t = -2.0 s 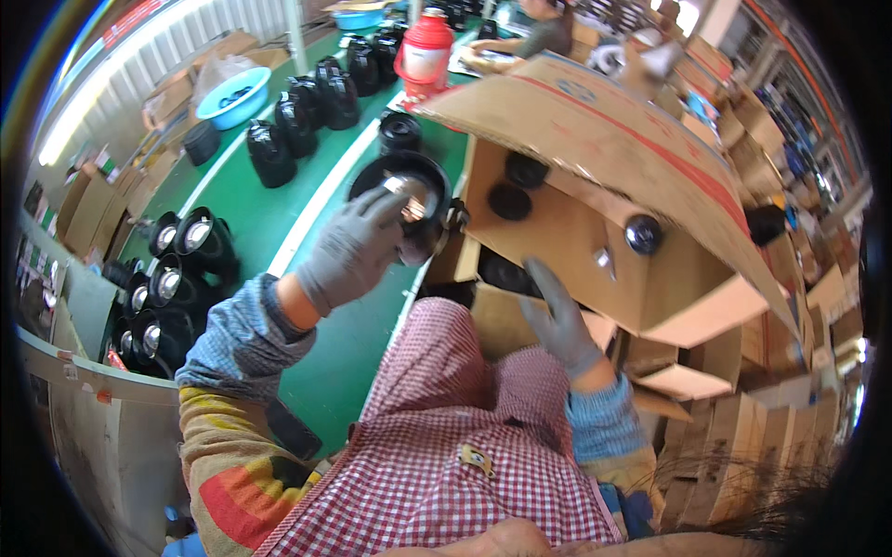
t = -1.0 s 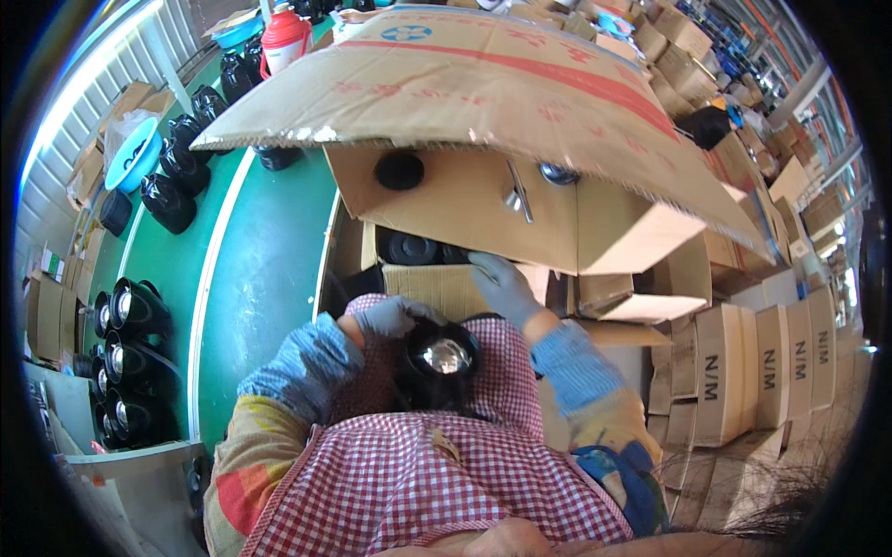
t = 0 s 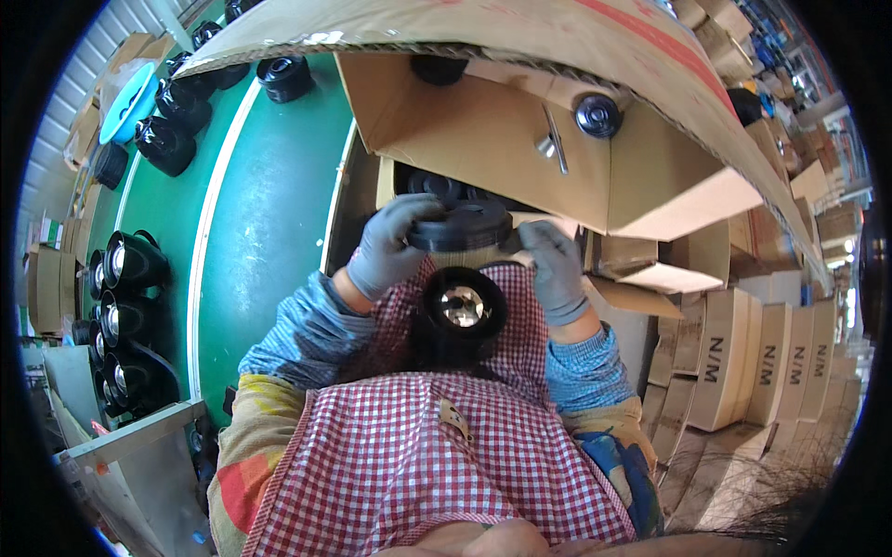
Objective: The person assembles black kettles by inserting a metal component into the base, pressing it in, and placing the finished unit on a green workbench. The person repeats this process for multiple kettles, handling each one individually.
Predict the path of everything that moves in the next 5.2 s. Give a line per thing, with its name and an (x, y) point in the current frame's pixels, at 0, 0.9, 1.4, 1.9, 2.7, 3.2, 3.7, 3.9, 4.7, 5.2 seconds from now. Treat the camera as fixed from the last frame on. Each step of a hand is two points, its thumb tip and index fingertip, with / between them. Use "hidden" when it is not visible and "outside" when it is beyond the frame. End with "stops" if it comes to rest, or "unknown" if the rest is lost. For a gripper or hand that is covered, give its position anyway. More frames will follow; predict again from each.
black kettle body: (459, 317) (454, 343) (456, 346) (451, 347) (447, 345) (435, 347) (453, 340) (442, 345) (461, 337) (461, 337)
round black kettle base: (460, 227) (466, 314) (469, 321) (468, 318) (476, 316) (455, 314) (472, 294) (461, 294) (471, 293) (471, 293)
metal T-handle socket wrench: (552, 142) (552, 142) (552, 142) (552, 142) (552, 142) (552, 142) (552, 142) (552, 142) (518, 212) (481, 284)
left hand: (433, 242)/(440, 208) (459, 291)/(469, 292) (454, 301)/(465, 301) (461, 322)/(459, 251) (451, 296)/(447, 238) (467, 257)/(470, 245) (476, 282)/(487, 273) (491, 270)/(494, 258) (435, 219)/(441, 199) (438, 274)/(449, 254)
right hand: (527, 235)/(512, 220) (488, 305)/(487, 308) (483, 302)/(477, 299) (494, 310)/(476, 269) (471, 352)/(467, 302) (440, 365)/(412, 299) (480, 345)/(450, 292) (447, 356)/(421, 303) (534, 153)/(541, 136) (522, 297)/(498, 272)

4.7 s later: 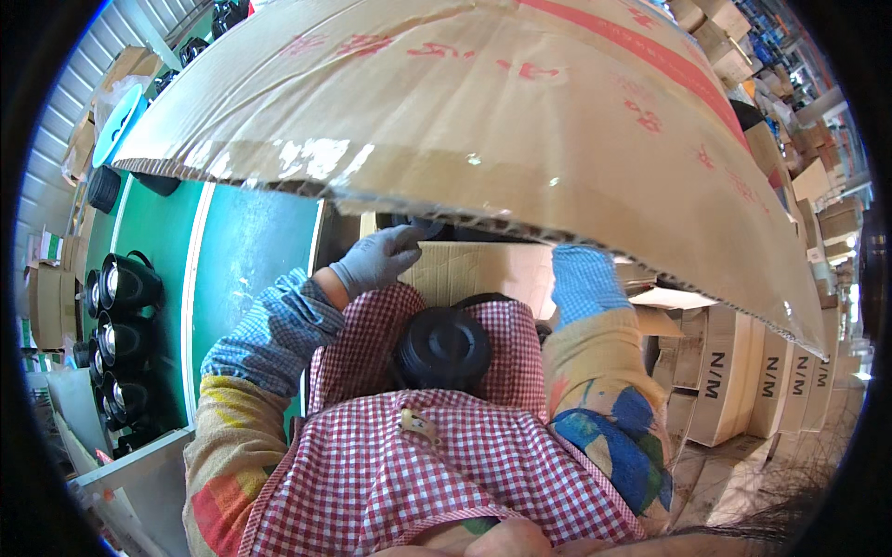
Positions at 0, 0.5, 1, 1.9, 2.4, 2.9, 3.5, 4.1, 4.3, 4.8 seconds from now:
black kettle body: (438, 368) (438, 368) (438, 368) (438, 368) (438, 368) (436, 376) (238, 221) (169, 159) (178, 153) (168, 155)
round black kettle base: (445, 347) (445, 347) (445, 347) (445, 347) (445, 347) (439, 343) (239, 202) hidden hidden hidden
metal T-handle socket wrench: (494, 251) (452, 333) (459, 343) (435, 334) (452, 311) (520, 182) (548, 186) stops
left hand: (410, 257)/(416, 234) (407, 325)/(419, 303) (437, 346)/(416, 336) (494, 413)/(508, 383) (488, 407)/(475, 392) (374, 384)/(392, 375) (234, 267)/(231, 247) (172, 167)/(173, 169) (170, 169)/(168, 177) (139, 278)/(125, 264)
right hand: (515, 174)/(522, 155) (499, 339)/(475, 313) (492, 341)/(471, 320) (517, 277)/(428, 267) (441, 285)/(443, 288) (537, 212)/(539, 210) (522, 249)/(520, 237) (501, 288)/(504, 281) (505, 290)/(510, 285) (497, 285)/(500, 277)

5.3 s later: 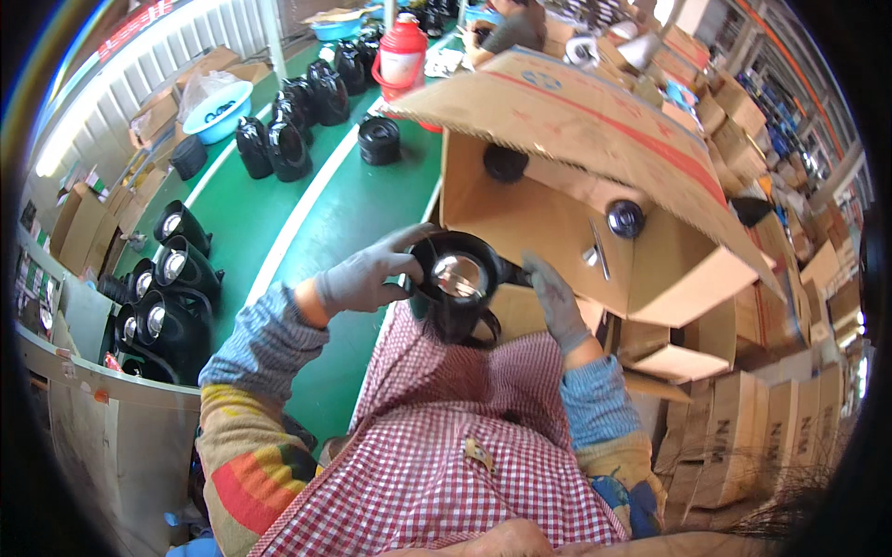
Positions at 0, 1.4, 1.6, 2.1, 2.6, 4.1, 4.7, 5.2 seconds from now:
black kettle body: (454, 285) hidden (502, 366) (502, 366) (497, 388) (495, 386) (506, 382) (502, 382)
round black kettle base: (624, 217) hidden hidden (556, 293) (530, 340) (524, 345) (536, 340) (532, 343)
left hand: (399, 298)/(414, 283) (512, 332)/(522, 330) (510, 320)/(519, 316) (534, 295)/(544, 271) (516, 318)/(524, 330) (514, 345)/(520, 342) (524, 365)/(531, 305) (517, 350)/(520, 301)
right hand: (532, 279)/(524, 261) (610, 222)/(613, 218) (621, 220)/(623, 214) (557, 315)/(562, 291) (541, 341)/(531, 339) (530, 361)/(524, 342) (535, 355)/(530, 328) (538, 352)/(529, 330)

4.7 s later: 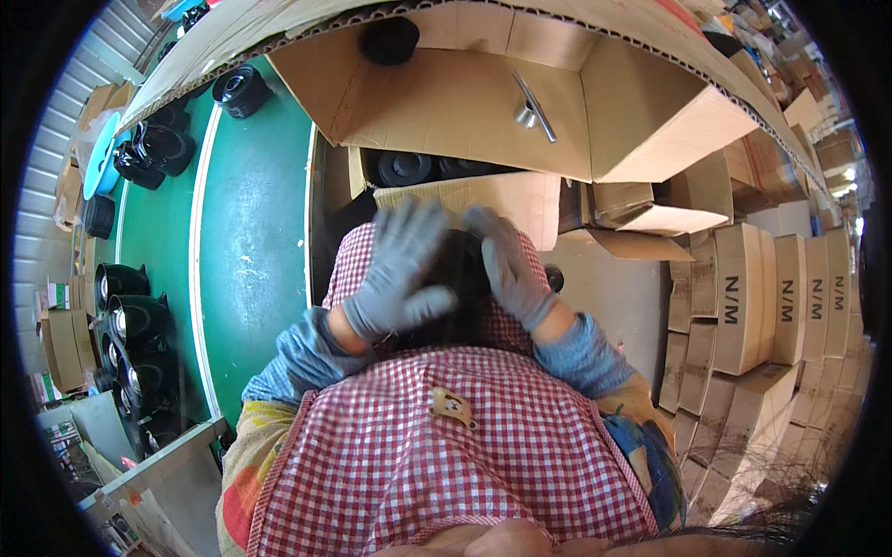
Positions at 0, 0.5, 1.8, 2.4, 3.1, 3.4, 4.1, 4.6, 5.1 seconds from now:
black kettle body: (450, 313) (444, 316) (426, 310) (445, 306) stops
round black kettle base: (457, 267) (456, 270) (437, 280) (442, 267) stops
metal T-handle socket wrench: (531, 110) (531, 110) hidden (449, 230) (451, 239) (450, 233) (445, 226) (423, 212) (454, 219)
left hand: (454, 300)/(444, 218) (444, 278)/(433, 213) (480, 216)/(475, 214) (401, 221)/(419, 197) (417, 236)/(418, 224) (417, 239)/(412, 231) (433, 194)/(435, 180) (522, 297)/(515, 279) (407, 244)/(419, 265)
right hand: (465, 283)/(452, 247) (465, 282)/(452, 249) (414, 285)/(382, 247) (498, 233)/(474, 210) (501, 248)/(474, 228) (492, 245)/(474, 231) (456, 194)/(417, 189) (456, 171)/(398, 182) (466, 242)/(470, 230)

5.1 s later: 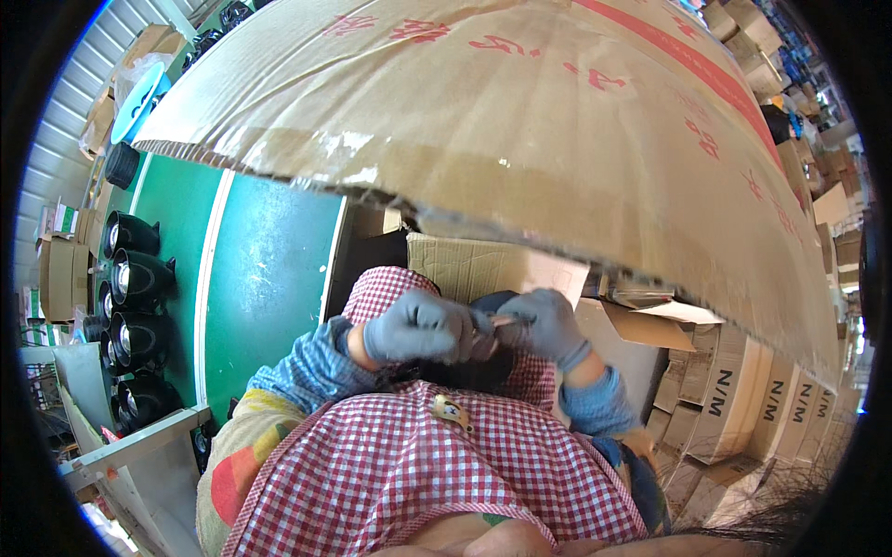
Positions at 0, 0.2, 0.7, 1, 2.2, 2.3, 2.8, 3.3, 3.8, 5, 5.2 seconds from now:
black kettle body: (463, 373) (463, 373) (397, 312) (181, 174) (176, 142) stops
black kettle body: (141, 280) (141, 280) (141, 280) (141, 280) (159, 253) (201, 258) (443, 349) (446, 340) stops
round black kettle base: (471, 355) (471, 355) (364, 262) hidden hidden hidden hidden hidden hidden hidden hidden
stack of black kettle bases: (457, 76) (457, 76) (457, 76) (457, 76) (457, 76) (457, 76) (457, 76) hidden hidden (298, 227) (295, 228)
metal T-handle socket wrench: (496, 326) (513, 227) (591, 199) (599, 202) stops
left hand: (445, 337)/(449, 352) (398, 318)/(416, 306) (355, 327)/(365, 311) (195, 191)/(195, 190) (184, 275)/(168, 248) (225, 288)/(209, 252) (478, 388)/(469, 363) (428, 292)/(431, 281) (418, 271)/(421, 260) (292, 229)/(287, 213) (280, 221)/(280, 205)
right hand: (493, 321)/(499, 307) (549, 232)/(544, 228) (599, 194)/(608, 183) (535, 295)/(533, 288) (484, 299)/(479, 274) (430, 286)/(432, 242) (475, 320)/(458, 297) (486, 160)/(489, 146) (540, 142)/(550, 130) (304, 267)/(293, 258) (307, 288)/(284, 267)

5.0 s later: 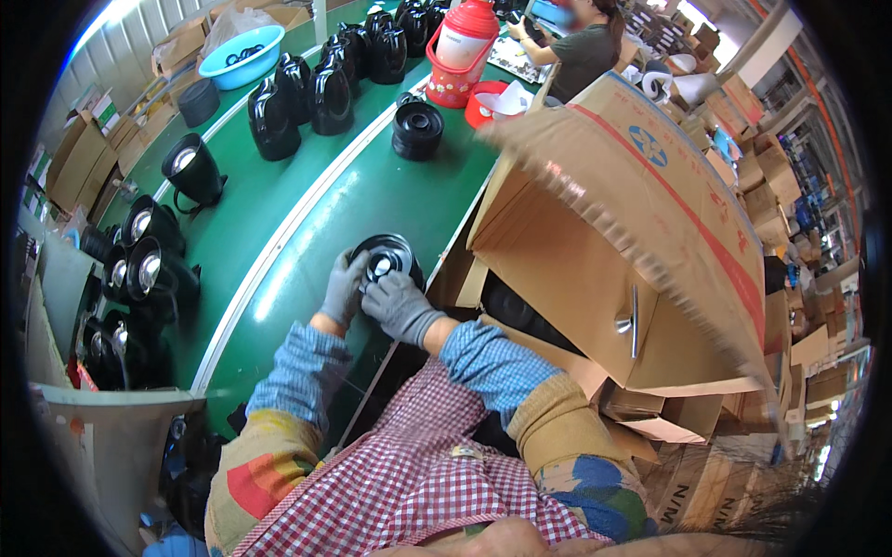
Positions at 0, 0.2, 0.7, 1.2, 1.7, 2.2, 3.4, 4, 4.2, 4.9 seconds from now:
black kettle body: (491, 434) (491, 434) (491, 434) (491, 434) (503, 427) (502, 424) (504, 443) (512, 441) (503, 446) (509, 450)
round black kettle base: (383, 260) (384, 260) (361, 263) (560, 382) (573, 386) (565, 391) (522, 417) (532, 415) (524, 414) (530, 420)
left hand: (366, 267)/(365, 250) (357, 254)/(360, 239) (339, 240)/(338, 231) (532, 380)/(553, 348) (506, 423)/(533, 406) (519, 423)/(512, 402) (513, 401)/(519, 400) (518, 413)/(532, 383) (523, 429)/(541, 373) (516, 419)/(529, 363)
right hand: (376, 309)/(367, 296) (374, 329)/(359, 302) (553, 306)/(554, 288) (584, 377)/(559, 356) (587, 400)/(590, 386) (590, 400)/(575, 386) (537, 410)/(532, 409) (560, 411)/(559, 378) (546, 410)/(536, 381) (532, 443)/(534, 400)

